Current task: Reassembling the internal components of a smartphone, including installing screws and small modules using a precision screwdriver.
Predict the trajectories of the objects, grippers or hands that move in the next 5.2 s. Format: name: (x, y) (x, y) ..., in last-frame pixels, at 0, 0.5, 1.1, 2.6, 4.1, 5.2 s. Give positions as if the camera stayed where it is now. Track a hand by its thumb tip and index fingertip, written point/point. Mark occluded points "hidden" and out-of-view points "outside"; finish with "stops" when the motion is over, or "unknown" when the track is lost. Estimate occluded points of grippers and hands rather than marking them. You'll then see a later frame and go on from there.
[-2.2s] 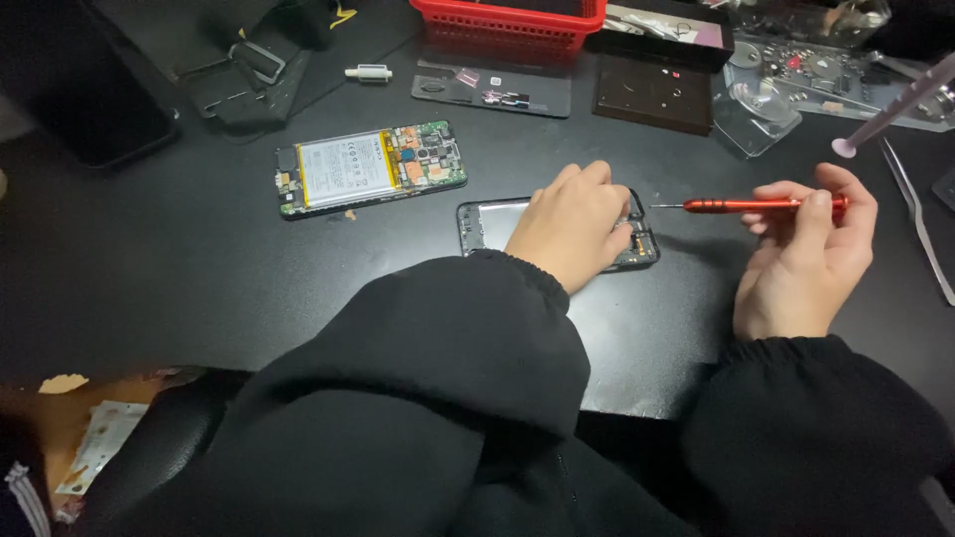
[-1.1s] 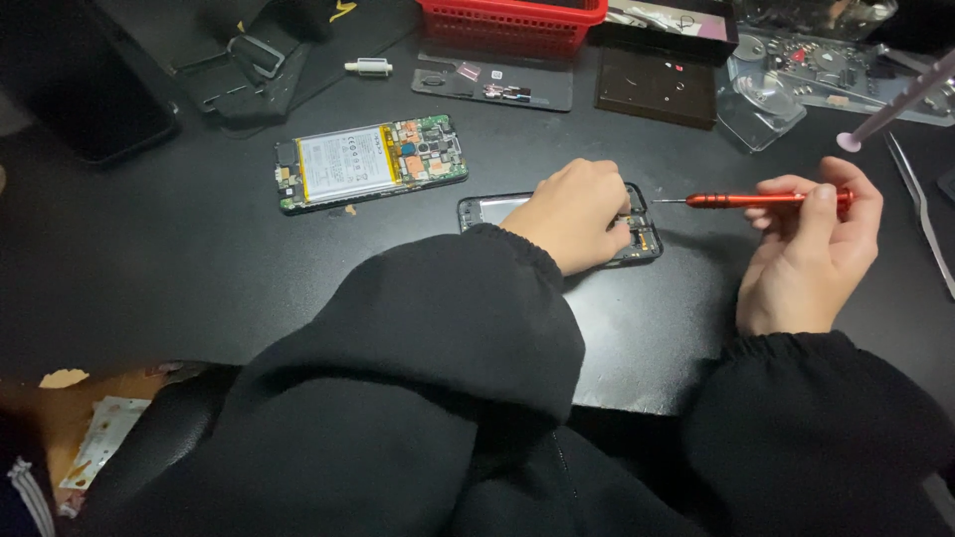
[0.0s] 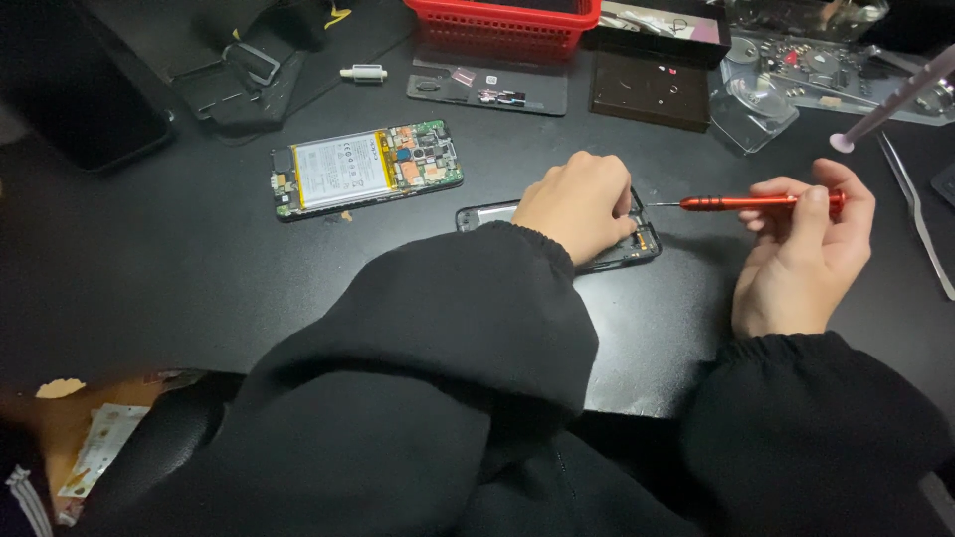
left hand: (625, 224)/(616, 219) (626, 215)/(617, 216) (627, 238)/(621, 244) (628, 237)/(629, 223) (628, 269)/(607, 247) (643, 246)/(623, 230)
right hand: (820, 191)/(818, 170) (823, 189)/(821, 168) (822, 188)/(820, 168) (824, 188)/(820, 168) (789, 194)/(794, 165) (794, 177)/(789, 163)

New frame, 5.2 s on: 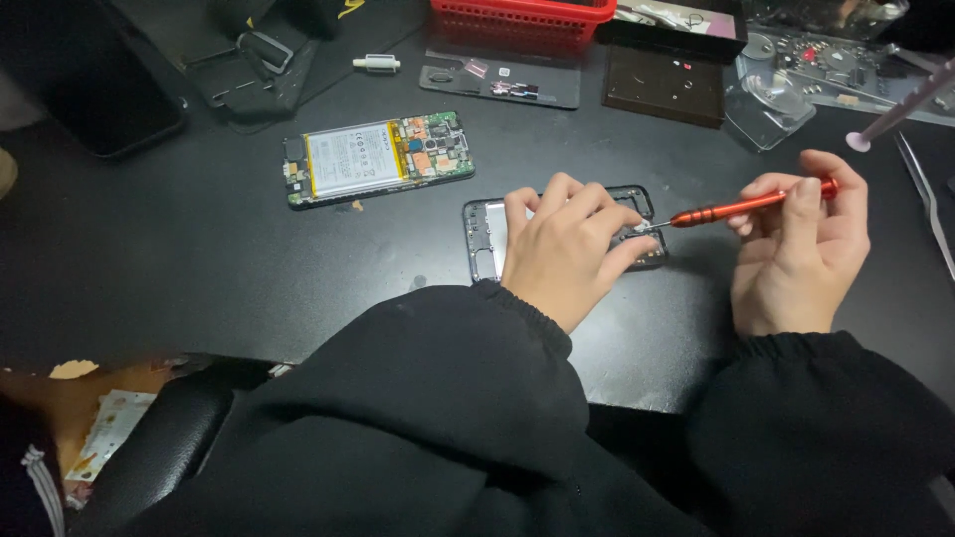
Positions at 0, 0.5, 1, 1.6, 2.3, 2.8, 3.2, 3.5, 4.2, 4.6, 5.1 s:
red precision screwdriver: (745, 206) (747, 208) (743, 208) (740, 206) (726, 187) (725, 188) (729, 188) (740, 183) (705, 189) (708, 191) (710, 175)
left hand: (653, 243)/(634, 228) (646, 236)/(632, 241) (647, 239)/(638, 239) (646, 234)/(637, 239) (657, 190)/(651, 178) (657, 191)/(649, 174) (657, 196)/(639, 207) (593, 168)/(596, 210) (623, 184)/(604, 191) (628, 191)/(623, 178) (627, 190)/(620, 188)
right hand: (809, 177)/(804, 162) (812, 178)/(807, 161) (806, 179)/(801, 160) (805, 179)/(799, 160) (774, 180)/(759, 165) (777, 179)/(762, 166) (785, 178)/(770, 165) (794, 178)/(780, 163) (754, 178)/(741, 169) (752, 174)/(756, 174) (739, 173)/(763, 164)

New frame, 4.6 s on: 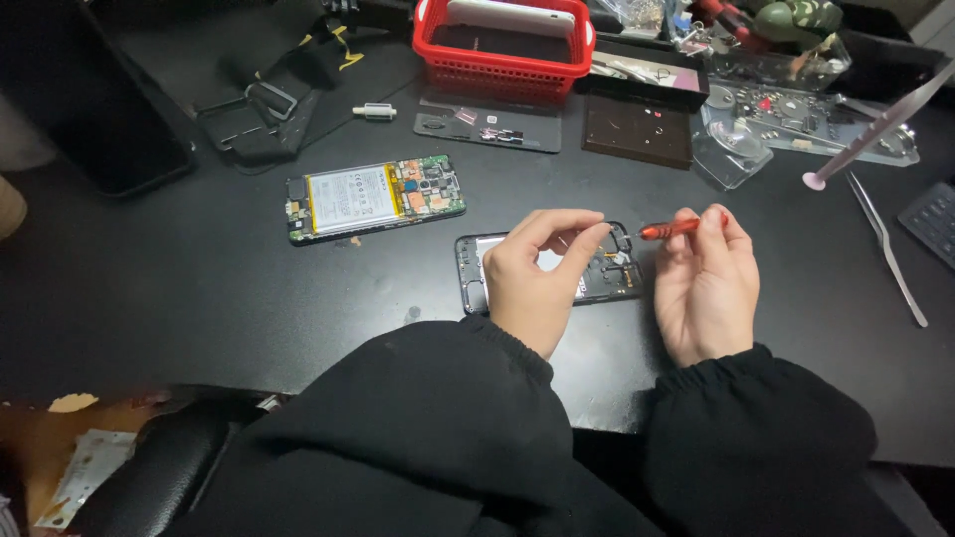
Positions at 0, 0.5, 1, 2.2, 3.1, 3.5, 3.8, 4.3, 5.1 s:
red precision screwdriver: (679, 227) (679, 212) (681, 214) (681, 216) (679, 216) (677, 217) (677, 218) (742, 221) (712, 229)
left hand: (605, 228)/(600, 217) (603, 227)/(597, 225) (610, 231)/(604, 228) (615, 235)/(610, 234) (616, 236)/(608, 236) (621, 239)/(606, 238) (624, 240)/(609, 238) (597, 252)/(600, 232) (617, 260)/(602, 255)
right hand: (716, 212)/(721, 211) (704, 211)/(725, 202) (705, 210)/(733, 200) (702, 210)/(729, 202) (702, 211)/(729, 201) (701, 211)/(726, 204) (701, 211)/(725, 203) (771, 209)/(822, 210) (728, 204)/(787, 196)

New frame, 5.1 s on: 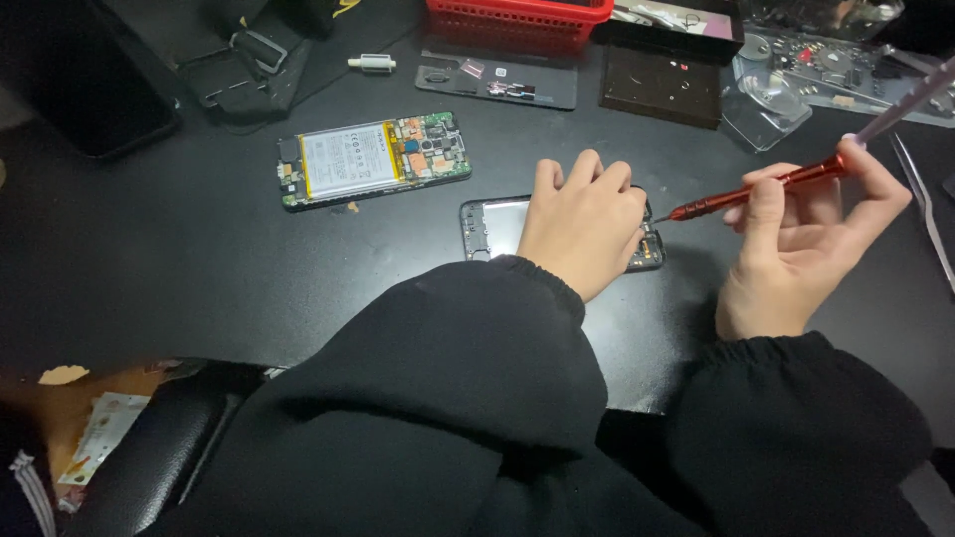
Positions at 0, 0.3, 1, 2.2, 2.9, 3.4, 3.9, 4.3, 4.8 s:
red precision screwdriver: (746, 194) (737, 191) (718, 193) (687, 163) (656, 154) (648, 160) (648, 158) (641, 163) (637, 167)
black phone midframe: (561, 234) (561, 233) (564, 235) (561, 238) (532, 231) (525, 230) stops
left hand: (634, 229)/(619, 223) (634, 229)/(620, 223) (634, 225)/(619, 231) (645, 270)/(606, 212) (615, 258)/(581, 202) (600, 260)/(574, 204) stops
right hand: (767, 166)/(839, 156) (748, 169)/(817, 156) (723, 180)/(785, 154) (683, 165)/(728, 105) (652, 166)/(699, 95) (645, 167)/(689, 102) (605, 166)/(685, 98) (639, 171)/(682, 101) (598, 169)/(661, 112)

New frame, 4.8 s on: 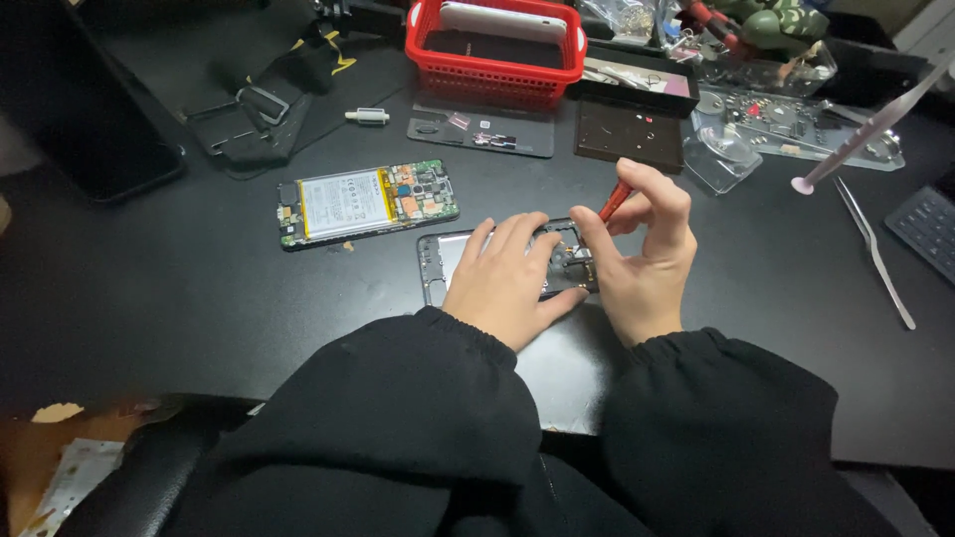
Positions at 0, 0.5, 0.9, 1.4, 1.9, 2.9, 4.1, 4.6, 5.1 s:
right hand: (575, 211)/(626, 162) (617, 207)/(632, 154) (598, 205)/(625, 152) (589, 214)/(626, 166) (600, 209)/(613, 156) (599, 209)/(622, 154) (593, 198)/(628, 151) (603, 200)/(648, 157) (618, 205)/(627, 159)

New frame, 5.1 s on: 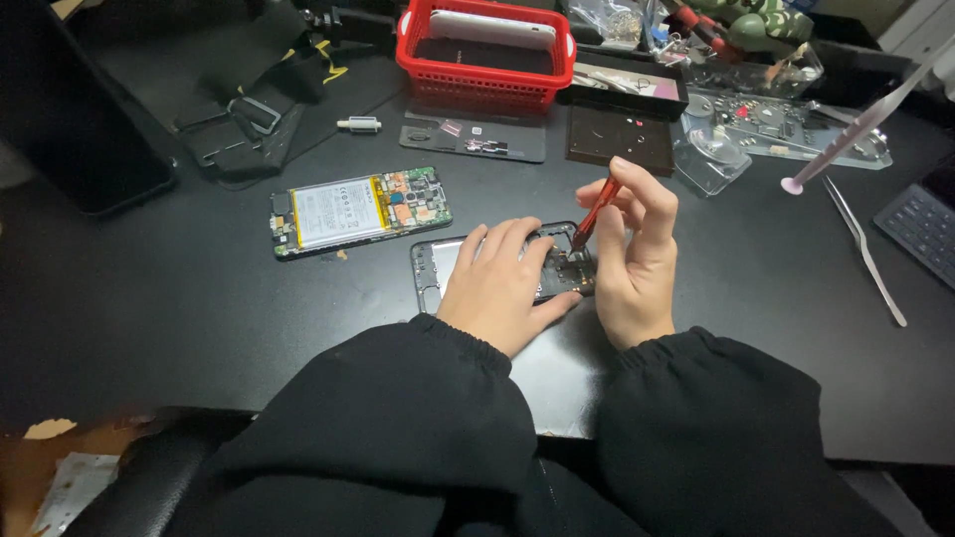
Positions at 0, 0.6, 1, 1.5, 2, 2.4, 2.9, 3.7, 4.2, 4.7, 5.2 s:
right hand: (608, 209)/(616, 163) (592, 208)/(611, 161) (591, 203)/(613, 158) (591, 203)/(620, 156) (582, 201)/(621, 155) (600, 206)/(622, 154) (589, 210)/(627, 160) (597, 209)/(623, 155) (597, 211)/(627, 156) (597, 210)/(632, 153) (596, 211)/(635, 152)

